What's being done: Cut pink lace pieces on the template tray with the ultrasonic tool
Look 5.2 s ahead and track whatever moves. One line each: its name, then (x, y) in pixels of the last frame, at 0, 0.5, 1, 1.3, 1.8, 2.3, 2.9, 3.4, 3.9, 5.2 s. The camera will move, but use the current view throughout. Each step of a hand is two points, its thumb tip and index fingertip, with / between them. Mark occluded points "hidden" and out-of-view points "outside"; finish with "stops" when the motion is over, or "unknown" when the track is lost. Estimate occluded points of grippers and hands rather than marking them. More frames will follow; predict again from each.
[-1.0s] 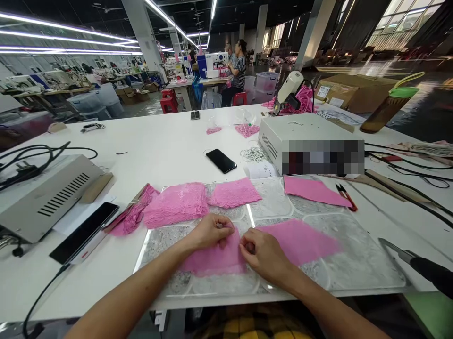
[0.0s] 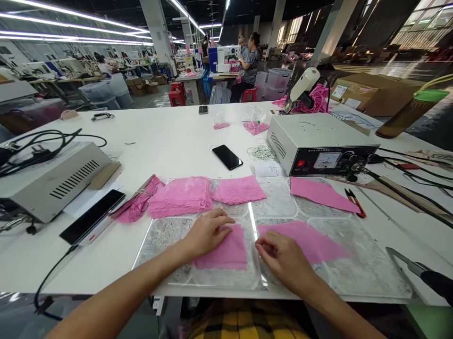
black ultrasonic cutting tool: (437, 283) (437, 283) (437, 283) (437, 283) (437, 283) (437, 283) (437, 283) hidden hidden outside
pink lace piece: (221, 250) (215, 238) stops
pink lace piece: (306, 241) (306, 241) (304, 240) (301, 242) (298, 241) stops
left hand: (228, 229)/(234, 225) (228, 251)/(236, 240) (275, 232)/(278, 231) (272, 230)/(272, 236) (269, 234)/(267, 239) (268, 234)/(266, 239) (298, 246)/(308, 245) (307, 255)/(321, 246) (309, 256)/(318, 248) (311, 255)/(320, 251)
right hand: (259, 244)/(258, 252) (289, 245)/(282, 246) (354, 243)/(347, 243) (348, 245)/(345, 246) (298, 262)/(290, 263) (293, 261)/(286, 263) (398, 286)/(392, 287) unknown

